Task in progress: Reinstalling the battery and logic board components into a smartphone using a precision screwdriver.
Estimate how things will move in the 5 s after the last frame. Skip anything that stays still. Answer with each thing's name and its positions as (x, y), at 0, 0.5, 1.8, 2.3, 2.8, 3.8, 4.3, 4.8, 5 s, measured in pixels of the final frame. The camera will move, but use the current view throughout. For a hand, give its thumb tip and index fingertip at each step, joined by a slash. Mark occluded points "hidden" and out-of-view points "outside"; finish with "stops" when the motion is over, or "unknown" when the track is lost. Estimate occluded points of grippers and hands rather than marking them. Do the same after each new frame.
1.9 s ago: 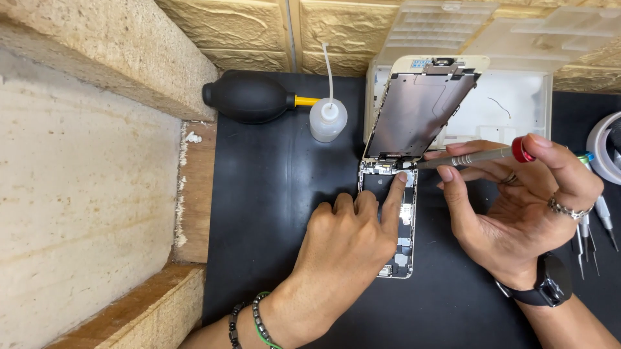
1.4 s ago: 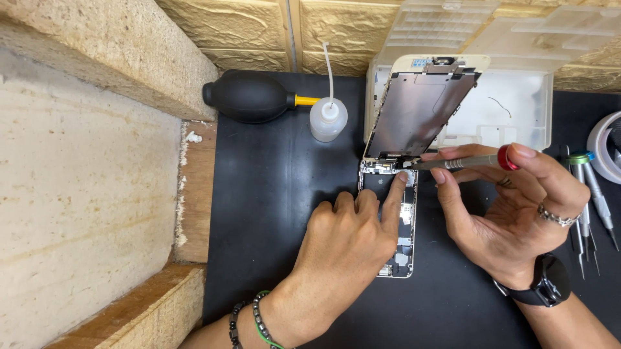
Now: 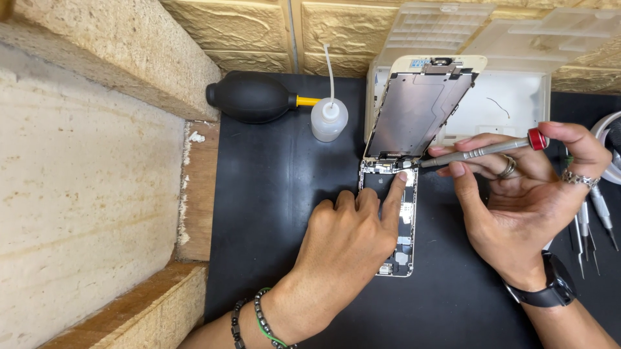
silver precision screwdriver with red cap: (480, 152) (478, 151) (509, 149) (515, 161) (502, 167) (502, 170) (526, 148) (525, 147) (521, 148)
left hand: (360, 210)/(401, 175) (359, 210)/(402, 175) (384, 185)/(397, 179) (420, 202)/(408, 175) (424, 208)/(420, 192) (416, 203)/(414, 188) (387, 195)/(408, 180) (385, 199)/(405, 193) (371, 204)/(411, 181)
right hand: (457, 161)/(539, 141) (454, 162)/(536, 140) (487, 152)/(580, 137) (497, 168)/(596, 141) (487, 177)/(578, 141) (485, 178)/(584, 148) (507, 151)/(614, 133) (502, 153)/(603, 133) (498, 155)/(597, 137)

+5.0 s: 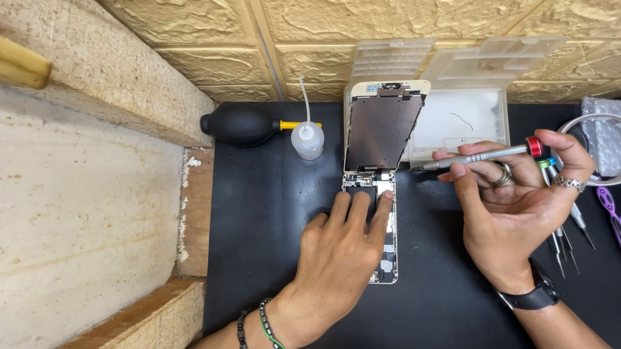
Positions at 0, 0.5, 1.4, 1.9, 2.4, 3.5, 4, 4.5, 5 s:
silver precision screwdriver with red cap: (475, 157) (446, 181) (430, 185) (426, 185) (418, 182) (409, 178) (405, 176) (403, 178) (401, 180)
left hand: (352, 215)/(385, 192) (350, 216)/(384, 190) (349, 220)/(384, 190) (349, 220)/(383, 189) (350, 219)/(383, 188) (347, 227)/(383, 189) (348, 223)/(384, 189) (350, 233)/(385, 189) (348, 231)/(387, 189)
right hand: (460, 164)/(534, 144) (426, 182)/(491, 174) (414, 184)/(474, 177) (410, 184)/(464, 177) (404, 187)/(454, 175) (395, 185)/(441, 163) (398, 183)/(437, 165) (398, 187)/(427, 166) (389, 191)/(426, 170)

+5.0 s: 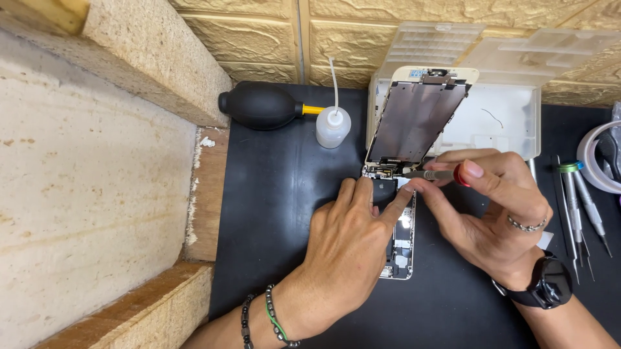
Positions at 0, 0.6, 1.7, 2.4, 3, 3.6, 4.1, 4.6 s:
silver precision screwdriver with red cap: (435, 174) (437, 175) (474, 161) (502, 175) (495, 182) (494, 183) stops
left hand: (366, 224)/(410, 183) (366, 226)/(409, 182) (372, 233)/(408, 185) (373, 197)/(403, 179) (367, 193)/(403, 175) (367, 191)/(402, 176) (354, 200)/(402, 176) (352, 198)/(403, 175)
right hand: (416, 185)/(468, 164) (414, 186)/(474, 164) (453, 168)/(534, 142) (482, 174)/(578, 159) (471, 181)/(560, 165) (468, 180)/(556, 165) stops

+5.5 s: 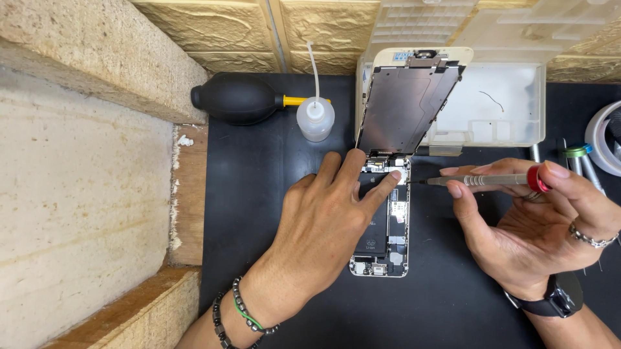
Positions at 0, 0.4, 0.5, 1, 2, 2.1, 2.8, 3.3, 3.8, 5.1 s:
silver precision screwdriver with red cap: (480, 180) (479, 181) (476, 181) (474, 180) (477, 186) (477, 186) (474, 181) (474, 179) (473, 182) (464, 179)
right hand: (451, 175)/(551, 166) (449, 175)/(554, 166) (450, 175)/(552, 169) (449, 172)/(545, 162) (454, 171)/(516, 188) (454, 172)/(542, 191) (454, 173)/(549, 171) (452, 174)/(546, 166) (453, 174)/(539, 169) (442, 181)/(525, 165)

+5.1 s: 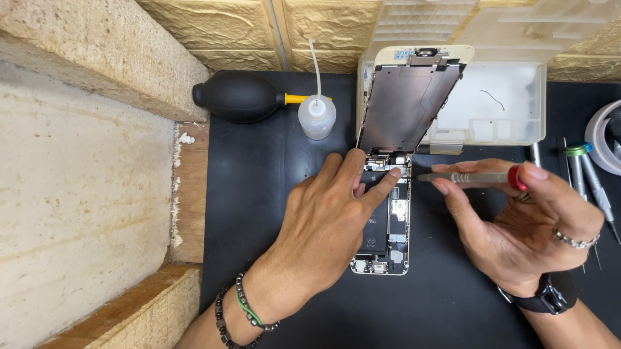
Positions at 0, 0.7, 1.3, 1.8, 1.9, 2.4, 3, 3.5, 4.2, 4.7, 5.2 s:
silver precision screwdriver with red cap: (466, 177) (508, 143) (507, 162) (502, 163) (503, 164) (511, 171) (528, 153) (516, 152) (494, 173) (487, 174) (482, 175)
left hand: (348, 196)/(394, 166) (371, 181)/(401, 171) (431, 224)/(424, 200) (427, 218)/(424, 205) (426, 218)/(422, 205) (423, 215)/(419, 203) (382, 195)/(399, 179) (357, 186)/(400, 171) (346, 182)/(398, 168) stops
right hand: (444, 179)/(527, 163) (494, 145)/(592, 107) (498, 167)/(597, 119) (491, 168)/(588, 121) (490, 169)/(589, 123) (489, 175)/(600, 136) (499, 156)/outside (493, 152)/(605, 121) (469, 171)/(565, 148) (461, 170)/(558, 150) (457, 174)/(549, 154)

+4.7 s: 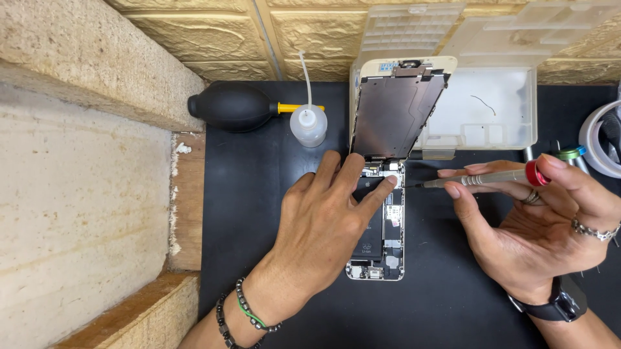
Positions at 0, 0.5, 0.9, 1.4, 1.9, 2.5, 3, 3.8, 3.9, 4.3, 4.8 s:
silver precision screwdriver with red cap: (477, 179) (473, 180) (471, 180) (458, 196) (459, 200) (467, 195) (467, 193) (465, 188) (465, 187) (454, 187) (458, 185)
right hand: (453, 175)/(545, 155) (449, 178)/(536, 159) (448, 178)/(534, 158) (430, 201)/(515, 188) (433, 198)/(516, 185) (445, 197)/(479, 188) (445, 197)/(495, 180) (432, 188)/(533, 179) (430, 194)/(529, 177) (431, 194)/(511, 187) (433, 188)/(518, 177)

